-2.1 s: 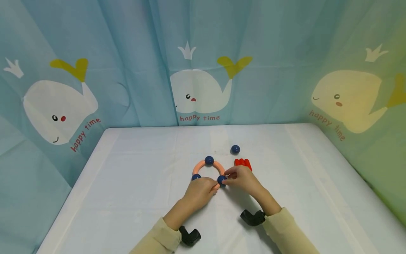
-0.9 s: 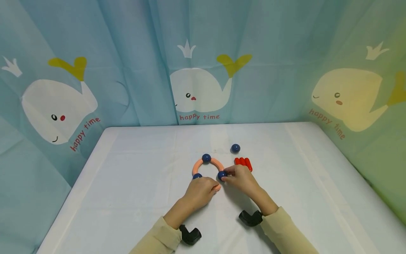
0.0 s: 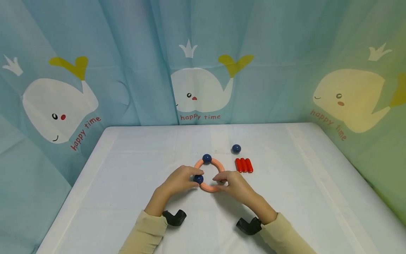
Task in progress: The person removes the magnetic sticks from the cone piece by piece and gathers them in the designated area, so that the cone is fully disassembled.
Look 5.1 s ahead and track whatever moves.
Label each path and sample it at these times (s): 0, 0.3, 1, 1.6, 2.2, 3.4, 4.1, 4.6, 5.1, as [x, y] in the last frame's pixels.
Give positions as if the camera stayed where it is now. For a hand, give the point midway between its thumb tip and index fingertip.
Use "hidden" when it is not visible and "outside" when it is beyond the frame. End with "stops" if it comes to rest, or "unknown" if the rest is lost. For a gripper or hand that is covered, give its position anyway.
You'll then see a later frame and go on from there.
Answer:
peach curved magnetic stick: [210, 188] [209, 188] [209, 191] [222, 180] [241, 167] [258, 164] [255, 165] stops
right hand: [222, 185] [219, 190] [219, 192] [232, 182] [252, 169] [268, 168] [264, 169] [264, 168] [250, 164]

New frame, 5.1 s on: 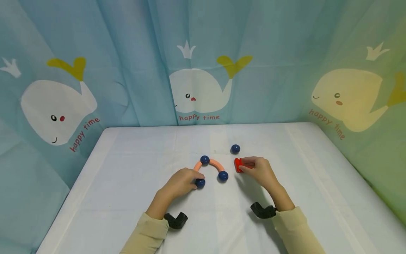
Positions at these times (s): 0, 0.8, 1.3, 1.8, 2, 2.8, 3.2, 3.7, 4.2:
peach curved magnetic stick: [217, 164] [214, 162] [209, 161] stops
dark blue magnetic ball: [200, 183] [204, 183] [209, 185] [210, 185] [211, 185] [234, 167] [246, 156] [248, 151] [246, 150]
dark blue magnetic ball: [204, 160] [200, 161] [196, 164] stops
dark blue magnetic ball: [223, 176] [221, 170] [220, 166] stops
right hand: [249, 164] [229, 175] [218, 183] [215, 185] [216, 186] [240, 166] [252, 156] [254, 151] [253, 149]

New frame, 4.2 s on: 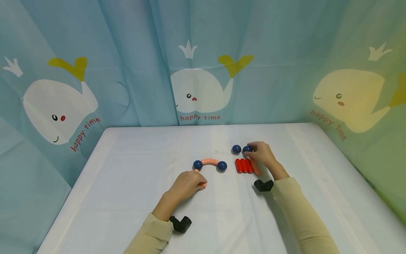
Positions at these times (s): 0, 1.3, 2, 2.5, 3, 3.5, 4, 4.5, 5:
peach curved magnetic stick: [197, 171] [208, 187] [202, 183] [202, 184] [208, 185] [209, 185] [217, 186] [234, 175] [256, 166]
dark blue magnetic ball: [197, 165] [197, 169] [198, 171] [199, 172] [201, 174] stops
left hand: [210, 188] [214, 188] [210, 169] [209, 171] [210, 175] stops
right hand: [254, 149] [234, 167] [218, 185] [219, 185] [222, 186] [223, 187] [231, 188] [248, 178] [269, 169]

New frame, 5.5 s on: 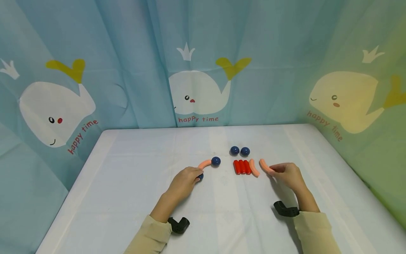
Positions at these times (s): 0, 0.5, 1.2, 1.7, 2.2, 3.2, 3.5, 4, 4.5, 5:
peach curved magnetic stick: [204, 164] [204, 164] [203, 164] [203, 164] [202, 167] [197, 172] stops
dark blue magnetic ball: [200, 176] [200, 177] [200, 176] [200, 177] [202, 181] [208, 187] [208, 187] [209, 186] [217, 181] [252, 153]
dark blue magnetic ball: [216, 162] [215, 161] [215, 161] [215, 161] [213, 161] [199, 165] stops
left hand: [209, 176] [210, 176] [209, 175] [210, 176] [213, 180] [212, 185] [212, 185] [213, 184] [212, 187] [211, 188]
right hand: [277, 170] [274, 172] [271, 173] [270, 173] [258, 173] [231, 181] [219, 188] [215, 187] [223, 183] [258, 154]

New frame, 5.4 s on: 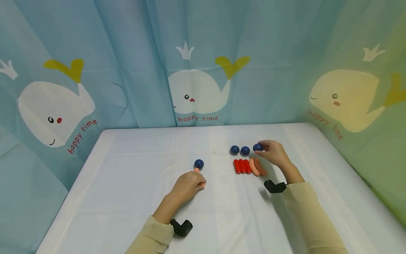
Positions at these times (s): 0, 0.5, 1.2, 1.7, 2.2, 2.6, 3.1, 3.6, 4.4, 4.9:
peach curved magnetic stick: [197, 171] [197, 171] [197, 171] [200, 173] [203, 184] [202, 182] [202, 182] [202, 181] [213, 182] [239, 168]
dark blue magnetic ball: [199, 164] [199, 164] [199, 164] [202, 166] [204, 167] [203, 167] [203, 167] [202, 167] [207, 162] [214, 156]
left hand: [211, 187] [211, 187] [211, 188] [215, 191] [214, 170] [211, 164] [214, 164] [211, 165] [217, 160] [223, 155]
right hand: [264, 148] [262, 150] [268, 149] [250, 157] [223, 176] [216, 184] [213, 188] [214, 186] [228, 187] [254, 174]

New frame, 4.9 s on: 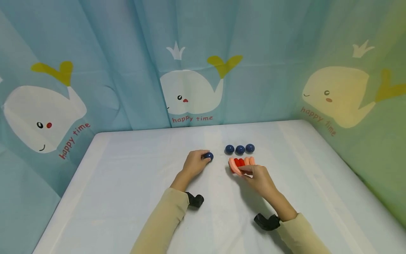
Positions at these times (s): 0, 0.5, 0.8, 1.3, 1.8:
peach curved magnetic stick: [234, 167] [259, 159] [261, 161] [259, 164] [259, 164]
dark blue magnetic ball: [209, 157] [213, 152] [214, 151] [216, 151] [218, 150]
left hand: [218, 155] [222, 150] [223, 149] [225, 149] [227, 148]
right hand: [249, 173] [271, 164] [275, 166] [271, 168] [271, 169]

